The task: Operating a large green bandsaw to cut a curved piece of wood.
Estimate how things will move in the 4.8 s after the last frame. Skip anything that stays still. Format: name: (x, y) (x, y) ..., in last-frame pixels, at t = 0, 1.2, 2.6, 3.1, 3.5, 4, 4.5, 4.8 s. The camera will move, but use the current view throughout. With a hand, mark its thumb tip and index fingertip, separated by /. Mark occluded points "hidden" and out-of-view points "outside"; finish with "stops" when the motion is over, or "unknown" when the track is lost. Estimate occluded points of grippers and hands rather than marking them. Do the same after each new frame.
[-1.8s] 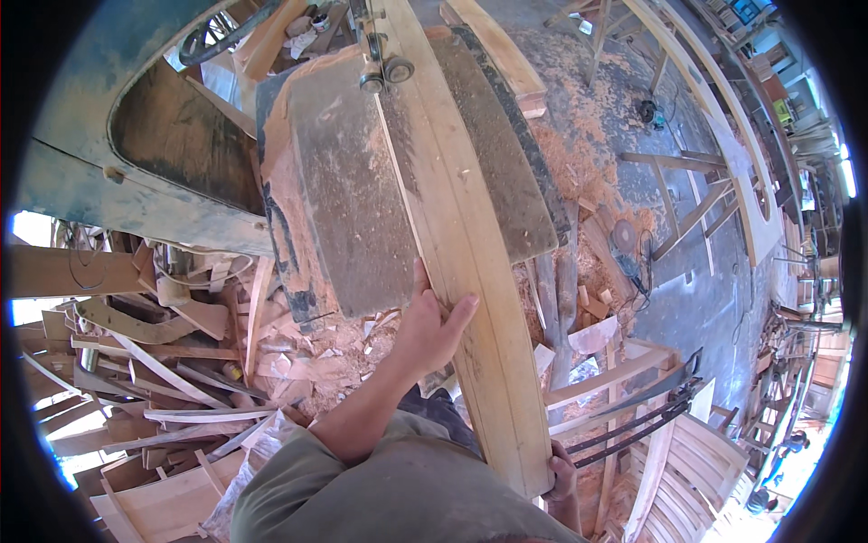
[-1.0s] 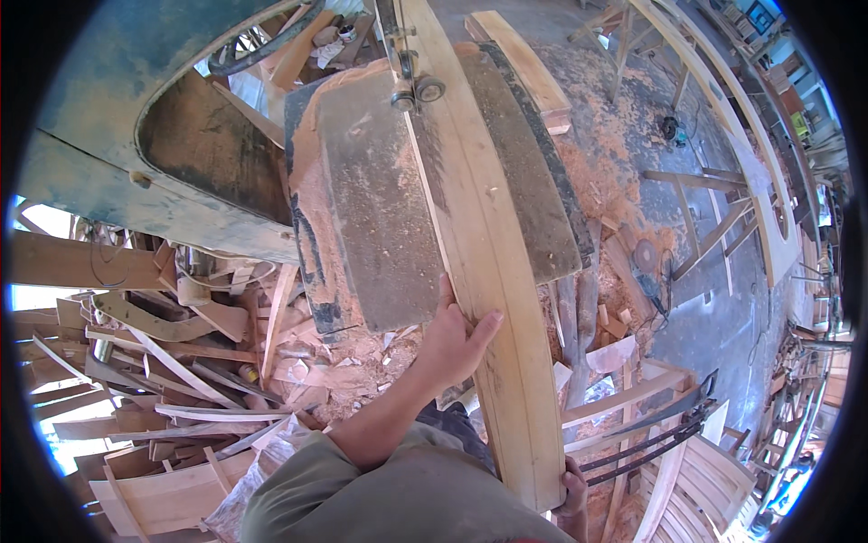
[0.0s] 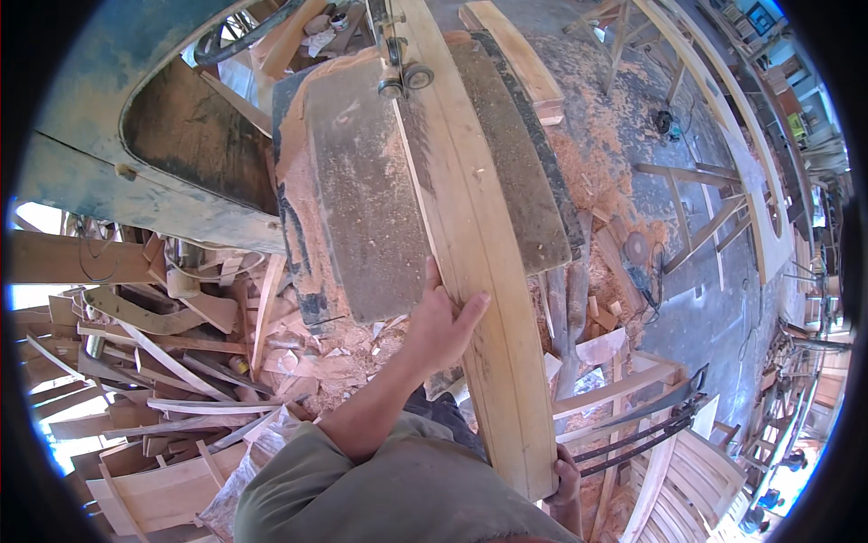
left hand: (481, 297)/(476, 285) (480, 284)/(474, 274) (475, 270)/(470, 267) (465, 268)/(464, 265) (488, 327)/(476, 301) (485, 321)/(476, 296) (487, 315)/(480, 293) (486, 308)/(480, 288)

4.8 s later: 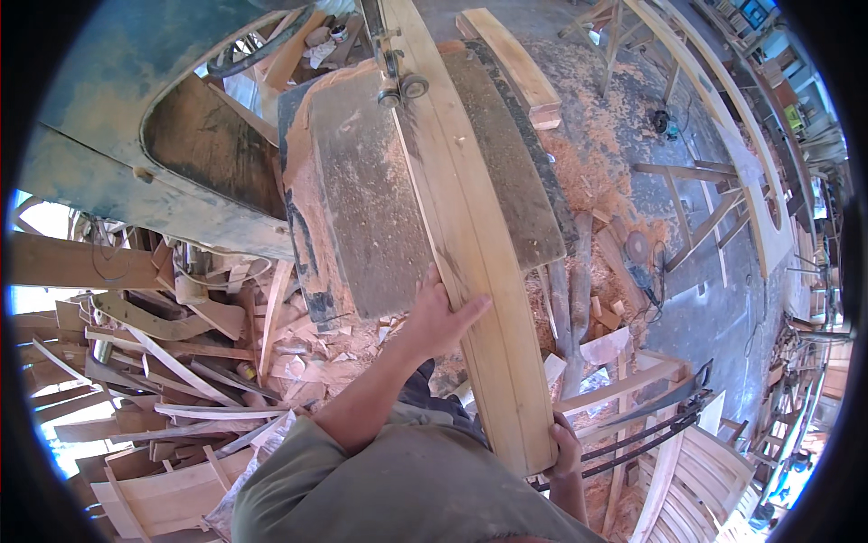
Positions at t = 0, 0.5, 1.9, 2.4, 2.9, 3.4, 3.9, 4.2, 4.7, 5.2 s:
left hand: (485, 304)/(479, 285) (482, 295)/(479, 279) (471, 280)/(469, 271) (470, 275)/(466, 266) (467, 268)/(462, 258) unknown
right hand: (554, 429)/(539, 410) (556, 422)/(540, 407) (549, 419)/(536, 402) (547, 416)/(534, 398) (549, 410)/(534, 393) (548, 409)/(534, 393) (544, 404)/(531, 388) (540, 390)/(528, 375) (541, 381)/(528, 364) (533, 386)/(519, 365)

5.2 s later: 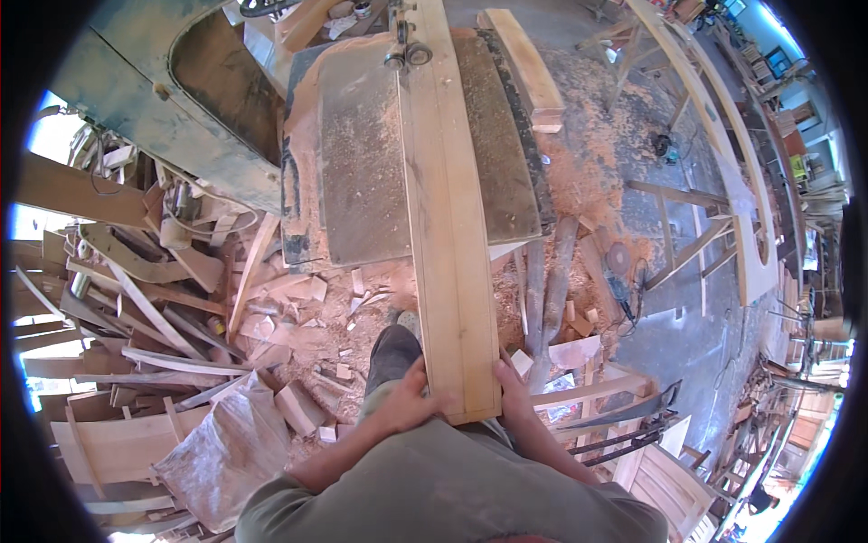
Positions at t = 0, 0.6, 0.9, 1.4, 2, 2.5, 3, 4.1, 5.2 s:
left hand: (449, 388)/(444, 356) (463, 419)/(455, 374) (463, 418)/(457, 373) (465, 415)/(457, 370) (467, 410)/(458, 368) (468, 406)/(459, 365) (467, 404)/(459, 362) (470, 395)/(461, 356) (468, 387)/(461, 350)

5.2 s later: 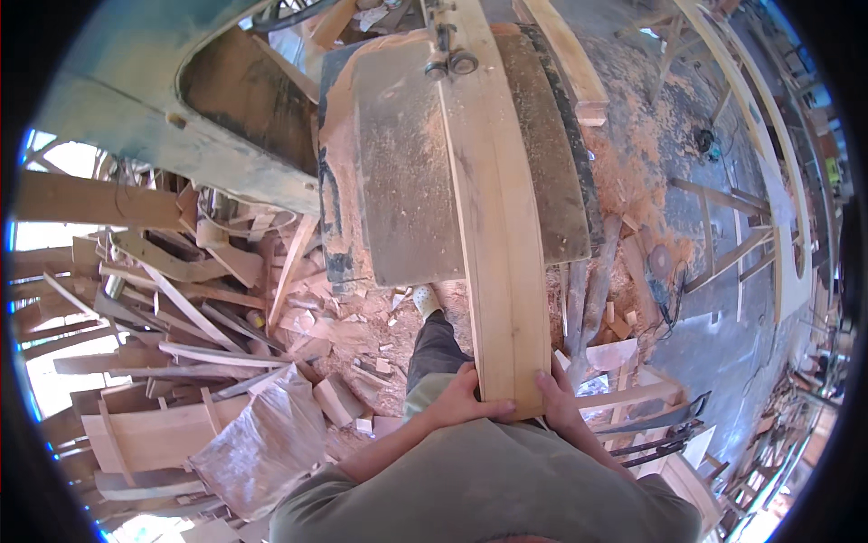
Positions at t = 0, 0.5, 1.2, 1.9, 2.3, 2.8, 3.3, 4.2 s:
left hand: (509, 406)/(504, 366) (517, 411)/(513, 368) (520, 401)/(515, 363) (520, 396)/(516, 360) (521, 395)/(516, 355) (524, 389)/(521, 354) (524, 387)/(521, 353) (519, 379)/(516, 347)

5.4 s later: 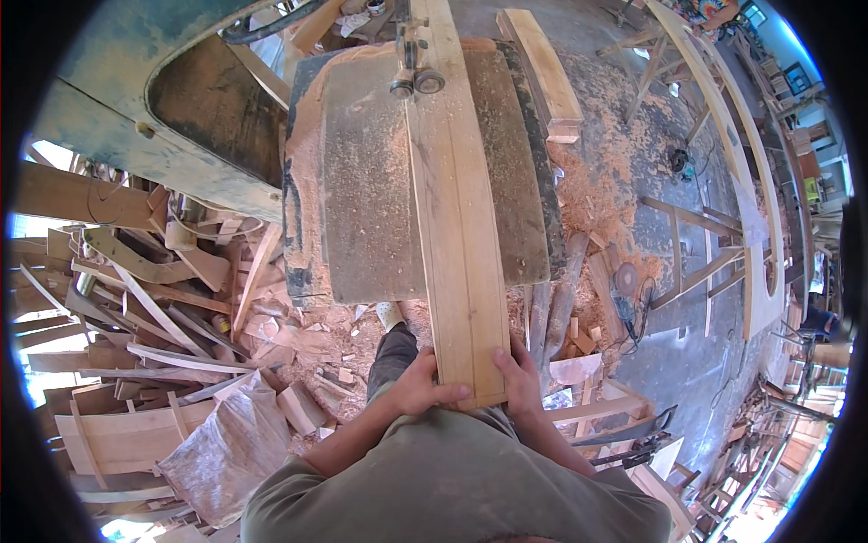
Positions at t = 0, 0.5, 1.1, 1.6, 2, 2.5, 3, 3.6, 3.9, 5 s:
long curved wooden plank: (454, 205) (435, 197) (455, 185) (460, 204) (462, 204) (462, 202) (461, 201) (460, 199) (460, 197) (467, 192)
left hand: (462, 392)/(464, 353) (434, 363)/(437, 337) (437, 355)/(433, 328) (435, 359)/(428, 317) (437, 357)/(435, 316) (439, 356)/(436, 314) (437, 352)/(432, 309) (437, 345)/(432, 302) (431, 344)/(427, 301) (440, 344)/(435, 318)
right hand: (494, 351)/(493, 326) (466, 327)/(475, 303) (469, 352)/(495, 312) (482, 356)/(505, 318) (485, 356)/(507, 317) (488, 354)/(512, 315) (486, 346)/(506, 310) (490, 342)/(506, 302) (499, 331)/(508, 298) (496, 314)/(504, 289)

